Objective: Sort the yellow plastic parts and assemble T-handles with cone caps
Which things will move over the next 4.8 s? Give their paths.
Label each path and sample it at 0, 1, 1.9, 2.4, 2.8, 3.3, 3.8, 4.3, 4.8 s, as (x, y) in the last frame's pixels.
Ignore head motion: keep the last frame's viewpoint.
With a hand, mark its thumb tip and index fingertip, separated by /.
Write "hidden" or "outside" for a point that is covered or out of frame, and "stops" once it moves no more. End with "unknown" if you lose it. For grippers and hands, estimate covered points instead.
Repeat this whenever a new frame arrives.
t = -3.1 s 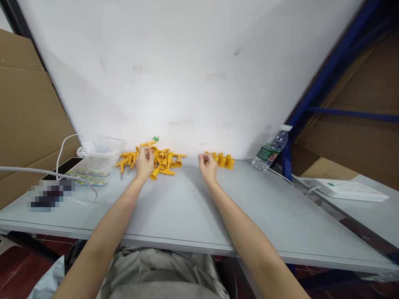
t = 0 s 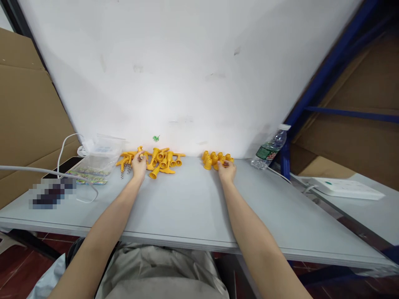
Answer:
yellow T-handle corkscrew: hidden hidden hidden (153, 152) (158, 159) (160, 159) (159, 161) (164, 162) (147, 150)
yellow cone cap: hidden hidden hidden (162, 146) (172, 159) (176, 159) (174, 160) (177, 162) (230, 156)
left hand: (146, 155)/(144, 150) (138, 157)/(138, 149) (153, 162)/(151, 164) (153, 155)/(153, 154) (159, 160)/(159, 156) (160, 161)/(162, 157) (163, 162)/(163, 160) (166, 162)/(167, 160) (150, 150)/(148, 154)
right hand: (219, 162)/(222, 162) (221, 163)/(223, 163) (225, 162)/(226, 162) (214, 155)/(214, 153) (176, 166)/(174, 154) (179, 163)/(175, 154) (181, 163)/(176, 158) (182, 161)/(177, 161) (224, 155)/(230, 155)

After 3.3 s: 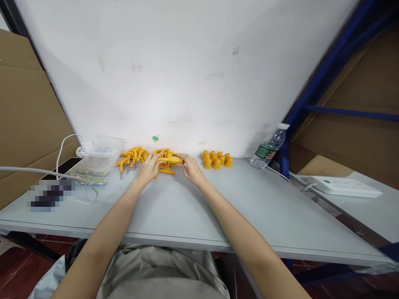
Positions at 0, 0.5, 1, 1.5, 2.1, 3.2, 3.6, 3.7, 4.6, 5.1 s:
yellow T-handle corkscrew: (160, 159) (159, 161) (163, 162) (146, 150) (137, 153) (133, 153) (132, 151) (132, 151) hidden hidden
yellow cone cap: (175, 159) (174, 160) (176, 162) (230, 156) (229, 162) stops
left hand: (160, 161)/(162, 158) (162, 162)/(163, 160) (166, 162)/(167, 160) (149, 150)/(148, 154) (143, 150)/(145, 152) (139, 164)/(140, 150) (140, 157)/(139, 150) (140, 156)/(137, 148) (141, 162)/(146, 156) (149, 161)/(149, 162)
right hand: (179, 163)/(174, 154) (181, 163)/(175, 158) (181, 161)/(177, 161) (224, 155)/(229, 154) (225, 165)/(230, 161) (225, 165)/(228, 162) (227, 166)/(230, 163) stops

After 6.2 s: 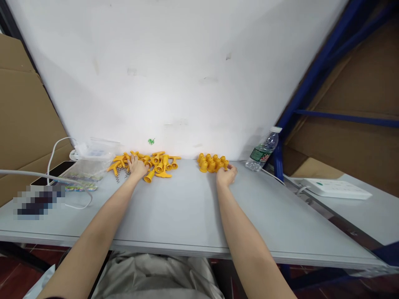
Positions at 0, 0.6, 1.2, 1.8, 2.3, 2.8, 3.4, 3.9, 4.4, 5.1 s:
yellow T-handle corkscrew: (137, 158) (143, 156) (157, 164) (155, 168) (158, 165) (158, 168) (146, 153) (138, 158) (133, 152) (135, 157)
yellow cone cap: hidden (156, 147) (171, 165) (168, 167) (171, 166) (170, 167) (220, 157) (228, 168) stops
left hand: (148, 165)/(143, 162) (145, 157)/(146, 154) (158, 166)/(161, 162) (158, 170)/(159, 168) (158, 166)/(163, 162) (166, 170)/(163, 168) (152, 156)/(147, 157) (147, 157)/(147, 156) (144, 157)/(135, 148) (144, 168)/(141, 158)
right hand: (223, 168)/(227, 166) (208, 161)/(209, 154) (174, 167)/(170, 163) (172, 167)/(170, 165) (173, 168)/(169, 163) (176, 166)/(173, 166) (215, 158)/(219, 154) (225, 165)/(230, 164) unknown

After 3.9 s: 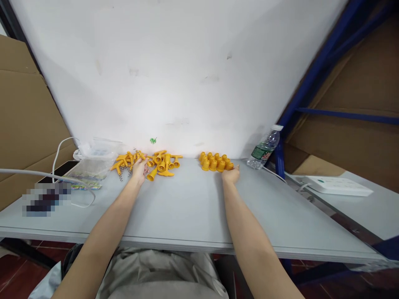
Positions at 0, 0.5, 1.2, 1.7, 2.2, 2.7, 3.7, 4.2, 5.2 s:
yellow T-handle corkscrew: hidden hidden hidden hidden hidden (152, 141) (159, 162) (161, 164) (146, 157)
yellow cone cap: hidden hidden hidden hidden hidden hidden (173, 165) (172, 165) (196, 160)
left hand: (150, 156)/(149, 155) (146, 156)/(137, 147) (146, 167)/(143, 157) (148, 160)/(151, 154) unknown

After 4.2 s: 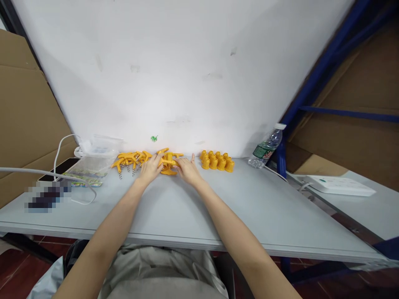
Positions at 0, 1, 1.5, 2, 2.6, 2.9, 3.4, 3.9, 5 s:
yellow T-handle corkscrew: (162, 162) (147, 155) (139, 152) (130, 148) (129, 155) hidden hidden hidden hidden
yellow cone cap: (173, 163) (197, 158) (208, 164) (208, 164) stops
yellow T-handle corkscrew: hidden hidden hidden hidden hidden hidden (162, 152) (168, 148) (161, 160)
yellow cone cap: hidden hidden hidden hidden hidden hidden hidden (166, 157) (176, 165)
left hand: (162, 164)/(165, 155) (152, 160)/(154, 156) unknown
right hand: (175, 165)/(171, 161) (195, 158)/(195, 155) (206, 164)/(208, 162) (206, 164)/(209, 163) (202, 160)/(203, 155) (190, 163)/(186, 160) (186, 166)/(181, 163) (178, 157)/(171, 161) (173, 167)/(172, 162)

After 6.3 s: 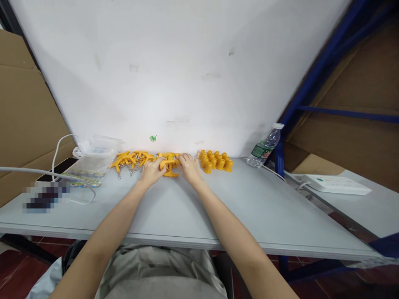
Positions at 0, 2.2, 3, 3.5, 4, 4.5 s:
yellow T-handle corkscrew: (163, 164) (139, 156) (137, 153) (139, 154) hidden hidden
yellow cone cap: (176, 162) (222, 165) (220, 161) (215, 160) (216, 168) (216, 168)
yellow T-handle corkscrew with cone cap: hidden (154, 168) (154, 168) (154, 168) (156, 164) (160, 153)
left hand: (163, 166)/(165, 160) (145, 154)/(143, 154) (142, 158)/(140, 153) (142, 163)/(143, 154) (159, 167)/(156, 165) (158, 161)/(157, 155)
right hand: (181, 162)/(176, 161) (220, 162)/(224, 163) (218, 159)/(221, 159) (212, 160)/(213, 156) (195, 161)/(192, 157) (175, 164)/(170, 163)

